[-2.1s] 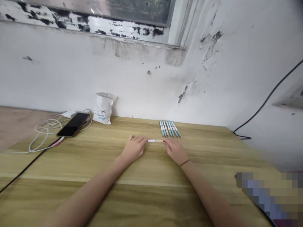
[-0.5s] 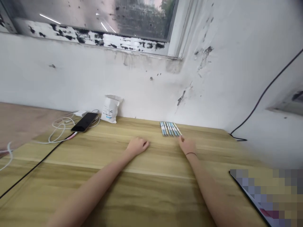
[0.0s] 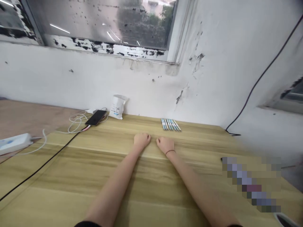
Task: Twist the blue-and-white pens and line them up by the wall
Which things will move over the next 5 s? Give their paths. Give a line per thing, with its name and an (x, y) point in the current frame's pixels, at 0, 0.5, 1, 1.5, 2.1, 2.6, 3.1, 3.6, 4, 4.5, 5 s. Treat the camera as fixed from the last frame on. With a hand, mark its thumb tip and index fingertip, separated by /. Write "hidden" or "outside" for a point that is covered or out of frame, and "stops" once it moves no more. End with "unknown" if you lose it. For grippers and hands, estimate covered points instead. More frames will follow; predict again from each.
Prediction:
cream-and-white pen: (178, 125) (178, 125) (178, 125) (178, 125) (178, 125) (178, 125) (178, 125) hidden hidden hidden (155, 126)
bunch of blue-and-white pens: (169, 125) (169, 125) (169, 125) (169, 125) (169, 125) (169, 125) (169, 125) (168, 123) (167, 124) (162, 127) (154, 136)
left hand: (149, 136)/(147, 139) (154, 141)/(151, 144) (154, 141)/(152, 144) (154, 142)/(152, 145) (154, 142)/(152, 144) (154, 142)/(151, 144) (156, 142)/(154, 144) (156, 135)/(154, 139) (156, 134)/(154, 139) (156, 135)/(154, 139) (152, 127)/(150, 124)
right hand: (158, 139)/(160, 143) (158, 143)/(159, 146) (158, 144)/(160, 147) (158, 144)/(160, 148) (158, 144)/(160, 148) (158, 144)/(160, 148) (157, 142)/(159, 146) (166, 125)/(167, 126) (162, 123)/(171, 121) (162, 129)/(163, 124) unknown

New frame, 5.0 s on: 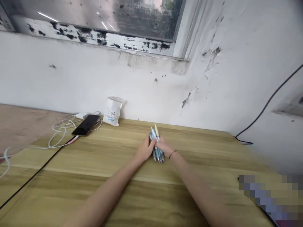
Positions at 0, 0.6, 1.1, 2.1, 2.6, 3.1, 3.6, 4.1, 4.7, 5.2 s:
cream-and-white pen: (158, 135) (151, 141) hidden hidden (147, 166) (157, 166) (160, 159) (155, 150) stops
bunch of blue-and-white pens: (157, 148) (146, 151) (146, 150) (133, 154) (131, 149) (126, 141) (125, 138) (124, 142) stops
left hand: (154, 138)/(152, 132) (145, 136)/(139, 128) (143, 138)/(144, 132) (138, 143)/(140, 137) (142, 148)/(144, 141) (135, 143)/(136, 135) (134, 142)/(135, 134) (151, 150)/(152, 150) (150, 150)/(150, 150) (148, 149)/(150, 149)

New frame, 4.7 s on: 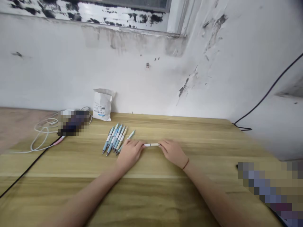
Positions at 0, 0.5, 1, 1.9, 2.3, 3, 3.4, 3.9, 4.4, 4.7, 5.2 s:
cream-and-white pen: (149, 145) (148, 144) (147, 145) (145, 143) (144, 142) (144, 141) (145, 141) (146, 142) (147, 142) stops
left hand: (144, 146)/(145, 145) (143, 145)/(145, 144) (142, 147)/(149, 143) (145, 144)/(146, 142) (144, 144)/(146, 140) (143, 144)/(144, 139) (143, 143)/(145, 141) (142, 143)/(144, 141) (144, 143)/(146, 142) stops
right hand: (161, 145)/(158, 146) (159, 143)/(158, 145) (160, 142)/(160, 149) (163, 141)/(161, 139) (168, 138)/(168, 138) (164, 138)/(164, 139) (165, 140)/(164, 139) (162, 142)/(162, 139) (159, 144)/(158, 142) stops

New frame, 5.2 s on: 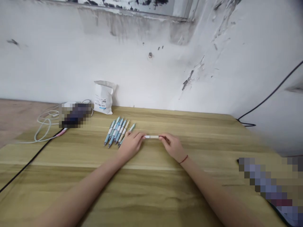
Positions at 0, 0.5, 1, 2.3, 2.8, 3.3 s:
cream-and-white pen: (148, 137) (148, 137) (148, 136) (152, 134) (177, 123) (172, 122)
left hand: (144, 138)/(146, 137) (144, 137)/(147, 135) (143, 136)/(146, 134) (141, 134)/(144, 132) (143, 137)/(145, 126) (144, 140)/(148, 135)
right hand: (161, 138)/(158, 138) (161, 137)/(160, 142) (161, 138)/(160, 136) (164, 137)/(162, 140) (181, 129)/(182, 131) (172, 128)/(174, 130)

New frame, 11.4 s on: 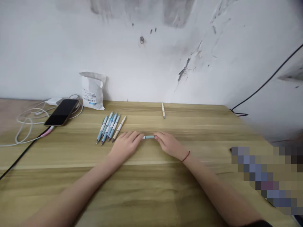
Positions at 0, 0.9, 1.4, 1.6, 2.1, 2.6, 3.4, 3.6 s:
pale teal-and-white pen: (143, 137) (143, 142) (142, 141) (143, 142) (141, 135) (138, 137) (136, 136) (136, 137)
left hand: (141, 140)/(143, 137) (143, 144)/(142, 143) (145, 144)/(147, 137) (145, 144)/(147, 137) (145, 136)/(150, 131) (148, 139)/(150, 133) (141, 140)/(150, 132) (142, 139)/(150, 132)
right hand: (156, 138)/(153, 140) (158, 139)/(153, 140) (154, 141)/(151, 137) (153, 139)/(152, 140) (155, 132)/(153, 134) (154, 135)/(153, 135) (157, 132)/(156, 131) (159, 131)/(155, 132)

